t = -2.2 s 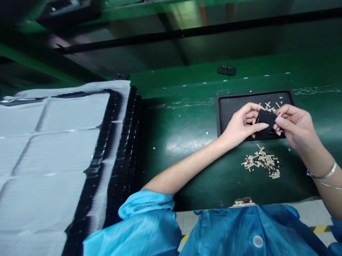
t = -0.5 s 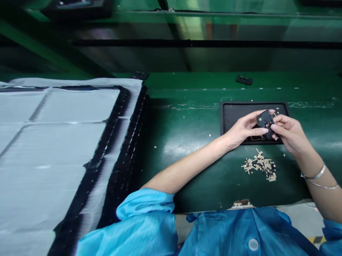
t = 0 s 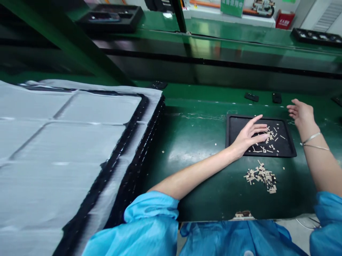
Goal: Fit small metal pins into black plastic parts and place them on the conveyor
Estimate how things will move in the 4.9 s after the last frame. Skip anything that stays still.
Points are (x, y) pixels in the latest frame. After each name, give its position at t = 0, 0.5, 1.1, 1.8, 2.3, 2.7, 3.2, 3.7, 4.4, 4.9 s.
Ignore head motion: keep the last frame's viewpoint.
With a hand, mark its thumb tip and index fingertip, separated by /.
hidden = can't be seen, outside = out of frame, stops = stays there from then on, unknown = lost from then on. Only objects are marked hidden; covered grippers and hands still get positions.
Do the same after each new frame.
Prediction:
small metal pin: hidden hidden hidden hidden (271, 147) (262, 133) stops
left hand: (270, 135)/(263, 116) (264, 126)/(269, 133) (263, 127)/(268, 135) (264, 128)/(267, 135) (270, 145)/(265, 145) (260, 135)/(260, 139) (262, 134)/(261, 138) (259, 138)/(261, 142) (259, 135)/(259, 139) (258, 135)/(257, 139)
right hand: (291, 96)/(293, 100) (268, 160)/(267, 163) (264, 162)/(268, 167) (264, 160)/(266, 166) (272, 147)/(273, 150) (265, 134)/(263, 136) (266, 134)/(264, 135) (265, 138)/(261, 139) (263, 138)/(260, 138) (268, 136)/(266, 137)

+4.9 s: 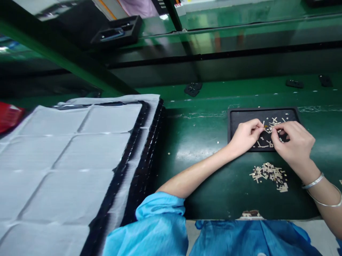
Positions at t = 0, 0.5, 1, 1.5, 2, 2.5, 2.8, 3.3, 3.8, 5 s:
black plastic part: (192, 90) (192, 90) (192, 90) (205, 87) (264, 131) (264, 127) (266, 133) stops
small metal pin: (266, 127) (266, 133) (269, 135) (266, 133) (256, 148) (272, 133) (275, 130) (274, 132) (274, 131) hidden
left hand: (264, 129)/(263, 133) (270, 131)/(261, 137) (265, 122)/(261, 128) (208, 93)/(199, 87) (264, 122)/(252, 123) (270, 130)/(256, 126) (271, 135)/(257, 134) (271, 135)/(258, 136) (273, 135)/(259, 136) (270, 132)/(258, 132)
right hand: (275, 129)/(273, 131) (272, 133)/(269, 133) (270, 135)/(272, 138) (269, 134)/(269, 138) (258, 147)/(259, 150) (274, 130)/(276, 131) (275, 129)/(278, 130) (274, 130)/(277, 131) (274, 128)/(277, 130) (273, 127)/(277, 126)

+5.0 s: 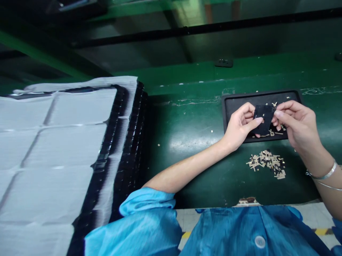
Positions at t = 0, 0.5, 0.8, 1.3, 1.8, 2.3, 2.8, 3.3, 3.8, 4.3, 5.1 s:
black plastic part: (264, 119) (268, 122) (263, 120) (256, 118) (256, 118) (262, 113) (284, 65) (266, 59) stops
left hand: (269, 119)/(255, 118) (273, 119)/(264, 117) (276, 132)/(270, 108) (268, 125)/(270, 105) (269, 127)/(271, 106) (271, 123)/(275, 105) (264, 113)/(263, 98) (266, 111)/(268, 113) (267, 109)/(265, 118) (268, 109)/(266, 118) (275, 117)/(270, 123)
right hand: (272, 112)/(277, 111) (277, 118)/(281, 118) (271, 120)/(279, 119) (269, 122)/(275, 123) (268, 119)/(273, 123) (266, 115)/(266, 116) (288, 69)/(289, 71) (300, 98)/(301, 96) (259, 157)/(260, 160) (257, 161)/(259, 162) (270, 121)/(274, 124)

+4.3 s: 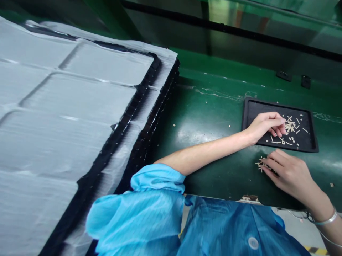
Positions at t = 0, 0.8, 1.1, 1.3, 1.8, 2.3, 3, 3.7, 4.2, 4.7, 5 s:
small metal pin: hidden (289, 130) (285, 128) (283, 127) (282, 130) (283, 129) (282, 129) (281, 128) (281, 129) (282, 129) (283, 135)
left hand: (287, 119)/(283, 127) (292, 127)/(285, 132) (288, 131)/(280, 138) (288, 128)/(281, 135) (288, 131)/(279, 130) (287, 133)/(278, 137) (283, 134)/(278, 140) (282, 130)/(278, 136) (280, 132)/(276, 138) (283, 129)/(273, 131) (283, 134)/(272, 135)
right hand: (264, 163)/(265, 165) (286, 131)/(286, 135) (287, 128)/(280, 129) (281, 130)/(282, 127) (281, 132)/(280, 133) (283, 130)/(285, 127) (285, 132)/(282, 133) (283, 133)/(283, 132) (283, 133)/(281, 134) (287, 131)/(286, 132) (284, 136)/(286, 137)

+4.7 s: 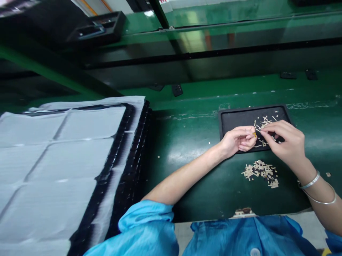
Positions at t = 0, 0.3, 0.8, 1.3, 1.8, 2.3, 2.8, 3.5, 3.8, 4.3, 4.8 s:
black plastic part: (177, 90) (177, 90) (177, 90) (207, 93) (233, 97) (250, 135) stops
small metal pin: (256, 133) (256, 139) (263, 135) (255, 137) (260, 133) (262, 133) (261, 131) (262, 131) (262, 131) (262, 131) hidden
left hand: (255, 133)/(248, 138) (256, 139)/(248, 142) (250, 119)/(248, 125) unknown
right hand: (263, 132)/(261, 134) (259, 139)/(259, 141) (263, 138)/(265, 138) (259, 136)/(259, 140) (261, 134)/(261, 136) (262, 132)/(263, 133) (262, 132)/(264, 132) (261, 131)/(263, 132) (261, 131)/(264, 131) (261, 130)/(264, 130) (263, 126)/(265, 128)

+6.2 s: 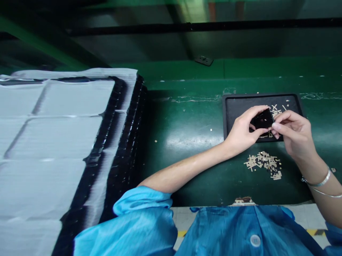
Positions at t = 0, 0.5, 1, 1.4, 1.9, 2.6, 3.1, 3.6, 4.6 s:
black plastic part: (262, 120) (265, 119) (273, 113) (277, 87) (265, 69) stops
small metal pin: hidden hidden hidden hidden hidden hidden hidden (262, 156) (267, 118)
left hand: (270, 130)/(272, 110) (269, 131)/(270, 111) (271, 125)/(269, 107) (261, 108)/(260, 100) (262, 110)/(262, 106) (266, 112)/(267, 113) (266, 112)/(266, 114) (265, 113)/(266, 114) (273, 120)/(266, 126)
right hand: (271, 125)/(275, 125) (271, 122)/(274, 124) (271, 115)/(270, 118) (283, 91)/(283, 92) (281, 106)/(282, 106) (254, 156)/(255, 162) (254, 156)/(255, 162) (264, 157)/(265, 162) (267, 122)/(262, 121)

